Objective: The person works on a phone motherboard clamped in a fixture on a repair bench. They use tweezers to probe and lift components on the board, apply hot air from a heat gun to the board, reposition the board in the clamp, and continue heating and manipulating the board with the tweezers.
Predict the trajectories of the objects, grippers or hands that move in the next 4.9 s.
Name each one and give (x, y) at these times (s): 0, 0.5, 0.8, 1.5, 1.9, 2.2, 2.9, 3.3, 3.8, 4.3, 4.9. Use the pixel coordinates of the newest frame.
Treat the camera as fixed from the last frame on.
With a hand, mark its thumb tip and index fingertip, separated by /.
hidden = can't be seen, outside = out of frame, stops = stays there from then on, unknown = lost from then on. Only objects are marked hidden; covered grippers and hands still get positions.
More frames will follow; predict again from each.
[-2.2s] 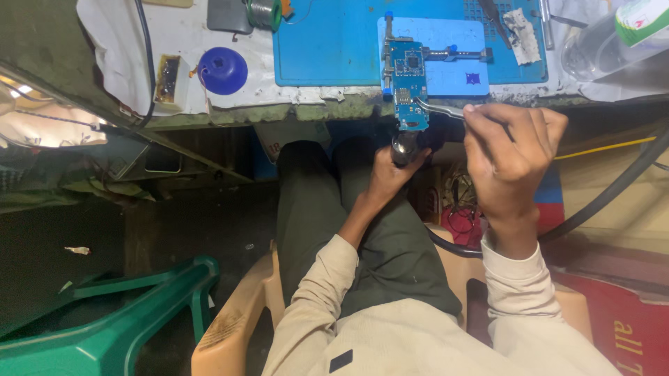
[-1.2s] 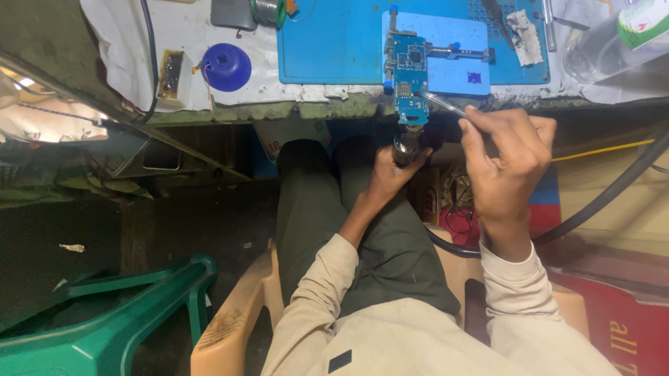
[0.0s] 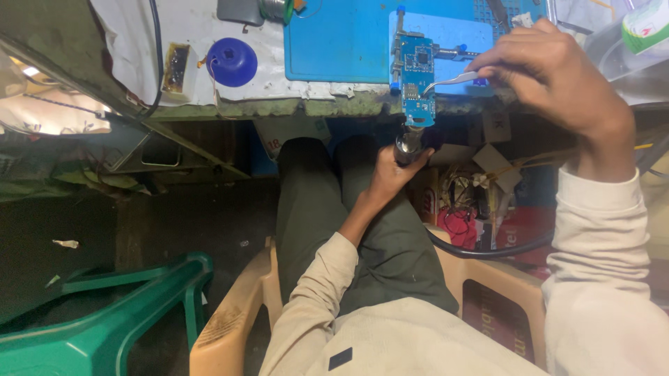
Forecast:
curved metal tweezers: (462, 77) (467, 80) (472, 94) (468, 94) (471, 90) (469, 95) (490, 72) (508, 60) (533, 43) (561, 24) (484, 56)
right hand: (493, 78)/(481, 73) (499, 79)/(485, 73) (499, 104)/(496, 94) (499, 105)/(498, 99) (500, 104)/(500, 96) (497, 107)/(497, 99) (525, 81)/(528, 81) (615, 30)/(630, 13) (581, 36)/(592, 25) (583, 60)/(584, 46) (509, 61)/(504, 54)

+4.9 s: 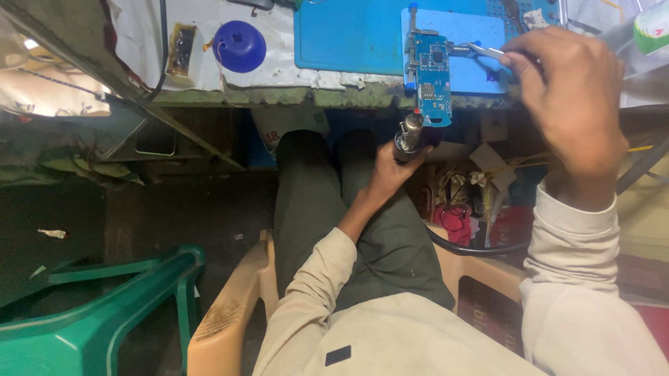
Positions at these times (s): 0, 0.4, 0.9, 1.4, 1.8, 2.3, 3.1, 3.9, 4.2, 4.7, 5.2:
curved metal tweezers: (491, 52) (494, 53) (524, 55) (472, 120) (469, 119) (464, 120) (459, 120) (458, 117) (458, 116) (480, 99) (498, 91)
small metal SIM card socket: (426, 91) (426, 91) (426, 91) (426, 91) (426, 91) (426, 91) (426, 91) (426, 91) (429, 95) (440, 83) (453, 79)
right hand: (516, 59)/(511, 51) (519, 60)/(512, 61) (534, 75)/(539, 64) (487, 136)/(493, 115) (483, 132)/(489, 114) (477, 131)/(485, 125) (473, 139)/(481, 134) (468, 133)/(474, 124) (469, 131)/(476, 128) (494, 113)/(499, 108) (515, 93)/(513, 98)

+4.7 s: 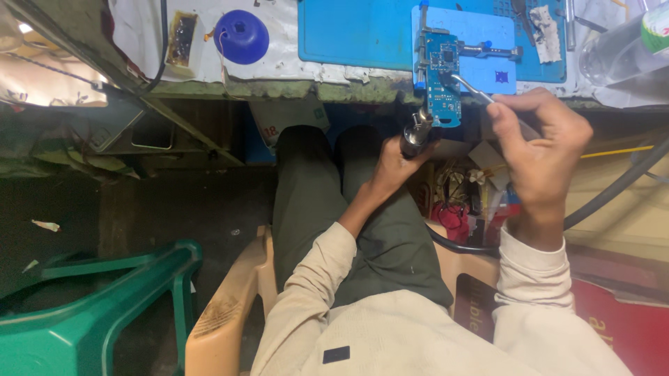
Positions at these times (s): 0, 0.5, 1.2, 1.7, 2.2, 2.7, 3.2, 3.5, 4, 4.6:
curved metal tweezers: (483, 96) (501, 89) (558, 41) (593, 13) (565, 38) (532, 68) (492, 105) (482, 119) (470, 113) (469, 113)
hot air gun: (416, 133) (416, 134) (416, 134) (416, 133) (415, 133) (417, 134) (417, 135) (421, 141) stops
small metal SIM card socket: (446, 78) (459, 75) hidden hidden hidden hidden (463, 75) (455, 96) (445, 90) (443, 90)
right hand: (497, 111)/(501, 106) (518, 91)/(516, 96) (587, 32)/(608, 12) (586, 37)/(601, 16) (594, 36)/(606, 23) (590, 31)/(611, 4) (507, 126)/(511, 118) (496, 134)/(498, 128) (488, 133)/(485, 121) (488, 135)/(485, 122)

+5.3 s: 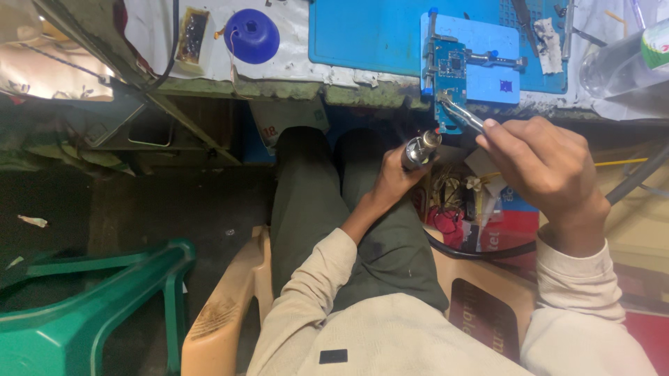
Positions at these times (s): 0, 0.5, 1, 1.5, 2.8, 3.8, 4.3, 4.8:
curved metal tweezers: (470, 118) (479, 120) (483, 111) (483, 115) (482, 111) (488, 116) (489, 118) (468, 111)
right hand: (481, 137)/(488, 124) (489, 141)/(502, 123) (499, 131)/(510, 111) (498, 134)/(510, 114) (498, 130)/(505, 110) (504, 135)/(512, 118) (504, 135)/(512, 119) (483, 130)/(491, 115)

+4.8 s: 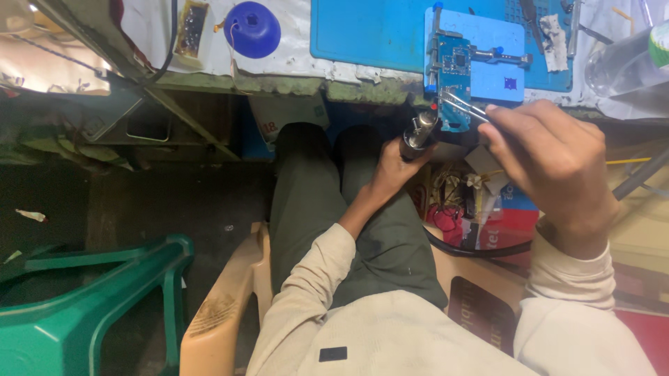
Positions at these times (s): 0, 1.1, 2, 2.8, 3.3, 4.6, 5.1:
curved metal tweezers: (470, 109) (491, 127) (491, 118) (494, 116) (494, 115) (497, 105) (492, 109)
right hand: (485, 128)/(494, 112) (504, 144)/(515, 127) (505, 135)/(513, 119) (510, 133)/(518, 116) (509, 132)/(516, 117) (507, 121)/(520, 111) (506, 126)/(515, 112)

